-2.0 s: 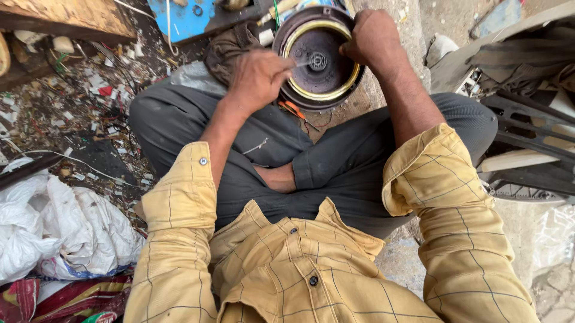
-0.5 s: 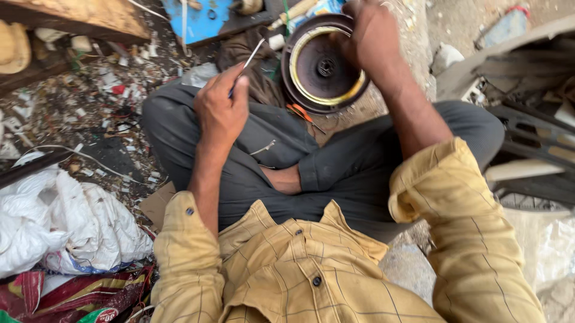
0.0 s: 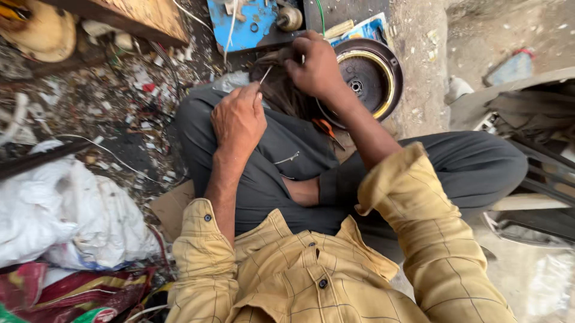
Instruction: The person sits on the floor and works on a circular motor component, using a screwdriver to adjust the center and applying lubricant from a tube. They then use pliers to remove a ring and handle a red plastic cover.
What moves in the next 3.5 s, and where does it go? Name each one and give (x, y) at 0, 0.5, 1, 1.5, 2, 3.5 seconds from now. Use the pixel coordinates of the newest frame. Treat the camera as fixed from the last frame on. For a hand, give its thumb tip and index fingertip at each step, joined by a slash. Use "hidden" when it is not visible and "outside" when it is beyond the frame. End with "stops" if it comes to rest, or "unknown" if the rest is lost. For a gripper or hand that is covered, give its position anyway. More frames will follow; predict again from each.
small blue-handled screwdriver: (259, 86) (239, 80) (298, 69) (273, 85) (278, 90) (285, 95)
dirty brown rag: (280, 83) (291, 66) (288, 65) (282, 66) (288, 65) (282, 57)
left hand: (259, 94)/(256, 82) (241, 88)/(230, 61) (306, 99)/(299, 56) (283, 82)/(276, 78) (282, 86)/(279, 67) (278, 51)/(273, 32)
right hand: (291, 63)/(296, 58) (311, 43)/(313, 36) (308, 53)/(306, 40) (280, 62)/(280, 57) (291, 60)/(296, 29) (361, 32)/(326, 25)

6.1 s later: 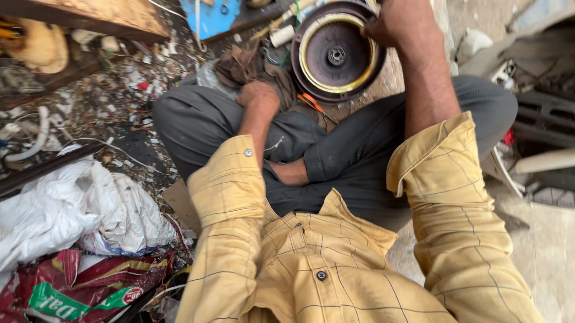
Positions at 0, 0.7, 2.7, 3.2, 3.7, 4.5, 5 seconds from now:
round dark motor cover with gold ring: (338, 52) (334, 56) (341, 64) (340, 60) (338, 58) (333, 73) (332, 75)
small blue-handled screwdriver: hidden hidden (318, 76) (324, 74) (309, 62) (300, 89) (298, 88)
left hand: (271, 97)/(258, 89) (270, 92)/(243, 72) (314, 85)/(313, 86) (319, 88)/(319, 73) (307, 77)/(308, 60) (302, 99)/(298, 89) (297, 96)/(295, 88)
right hand: (362, 31)/(379, 6) (353, 44)/(372, 21) (359, 51)/(370, 31) (360, 58)/(375, 35) (360, 56)/(381, 32) (358, 87)/(387, 62) (362, 85)/(385, 64)

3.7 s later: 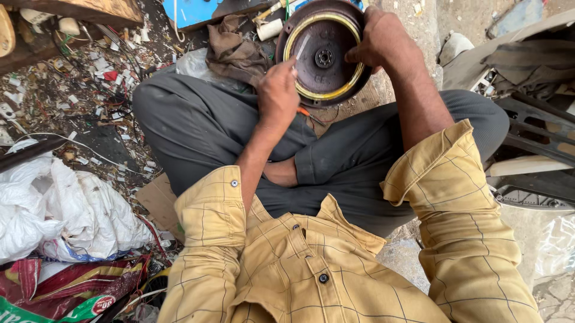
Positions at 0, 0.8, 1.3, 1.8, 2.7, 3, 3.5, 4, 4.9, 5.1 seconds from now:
round dark motor cover with gold ring: (324, 55) (319, 70) (318, 72) (318, 67) (311, 71) (311, 67) (314, 57) (322, 55) stops
small blue-handled screwdriver: (296, 59) (287, 89) (284, 88) (291, 85) (292, 74) (287, 52) (279, 59) (294, 55) stops
left hand: (293, 74)/(294, 57) (288, 98)/(284, 88) (283, 96)/(281, 87) (290, 91)/(289, 81) (284, 82)/(293, 72) (287, 65)/(291, 58) (279, 65)/(277, 56) (295, 59)/(293, 51) stops
right hand: (347, 55)/(368, 31) (344, 86)/(374, 62) (348, 85)/(372, 64) (347, 81)/(371, 66) (335, 83)/(356, 67) (334, 77)/(349, 60) (339, 45)/(355, 28) (344, 45)/(360, 27) stops

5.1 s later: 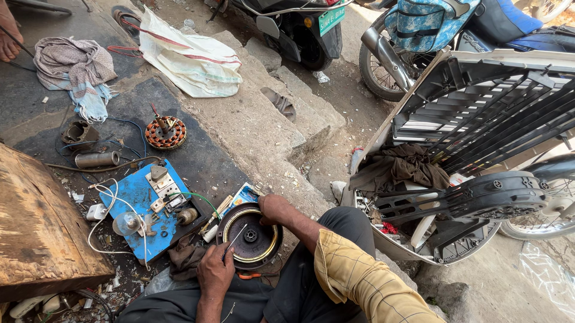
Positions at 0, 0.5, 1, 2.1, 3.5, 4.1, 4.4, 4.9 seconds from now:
right hand: (262, 224)/(264, 208) (262, 223)/(265, 208) (263, 223)/(265, 207) (262, 220)/(264, 206) (260, 218)/(264, 203) (262, 218)/(264, 204) (264, 215)/(264, 201) (265, 212)/(266, 201)

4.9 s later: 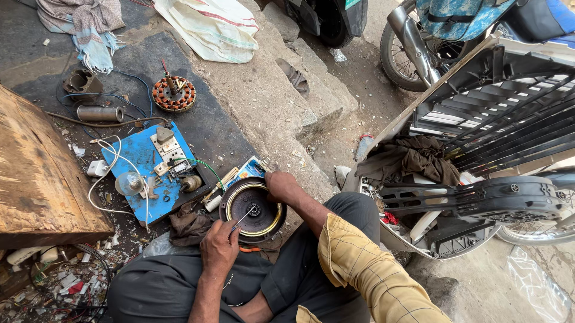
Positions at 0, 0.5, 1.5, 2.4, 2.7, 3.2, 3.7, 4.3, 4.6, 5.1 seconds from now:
left hand: (239, 230)/(234, 222) (239, 229)/(234, 221) (239, 231)/(238, 223) (237, 228)/(235, 219) (236, 229)/(236, 221) (231, 239)/(230, 233) (235, 238)/(232, 232) (238, 237)/(239, 227) (238, 239)/(239, 232) (242, 244)/(243, 237)
right hand: (270, 196)/(272, 185) (268, 197)/(271, 184) (270, 198)/(273, 186) (266, 195)/(270, 181) (272, 196)/(274, 183) (268, 196)/(267, 181) (271, 196)/(264, 180) (271, 197)/(265, 179) (271, 195)/(266, 179) (268, 199)/(262, 176)

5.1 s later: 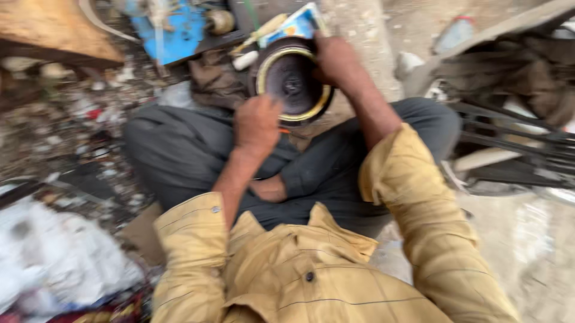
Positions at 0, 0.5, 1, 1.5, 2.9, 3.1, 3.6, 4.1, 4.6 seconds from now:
small blue-handled screwdriver: (277, 101) (275, 99) (282, 89) (273, 85) (269, 88) (277, 101) (268, 104) (275, 102) (274, 96)
left hand: (277, 115)/(279, 108) (272, 110)/(274, 99) (282, 93)/(280, 99) (273, 85)/(267, 83) (268, 90)/(267, 89) (279, 101)/(278, 99) (270, 110)/(267, 105) (276, 113)/(274, 112) (264, 109)/(270, 95)

